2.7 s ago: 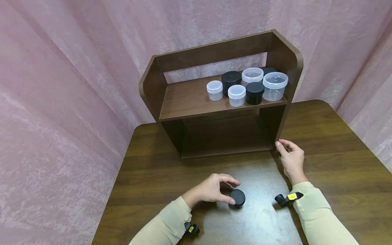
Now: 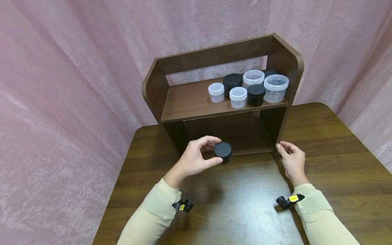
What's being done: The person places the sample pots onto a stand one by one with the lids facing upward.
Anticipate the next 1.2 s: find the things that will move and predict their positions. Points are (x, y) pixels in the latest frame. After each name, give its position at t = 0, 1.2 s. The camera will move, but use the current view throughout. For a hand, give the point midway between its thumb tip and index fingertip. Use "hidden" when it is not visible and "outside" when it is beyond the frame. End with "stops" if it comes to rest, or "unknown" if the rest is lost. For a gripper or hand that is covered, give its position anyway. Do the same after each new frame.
small black sample pot: (223, 152) (219, 103)
left hand: (220, 151) (215, 100)

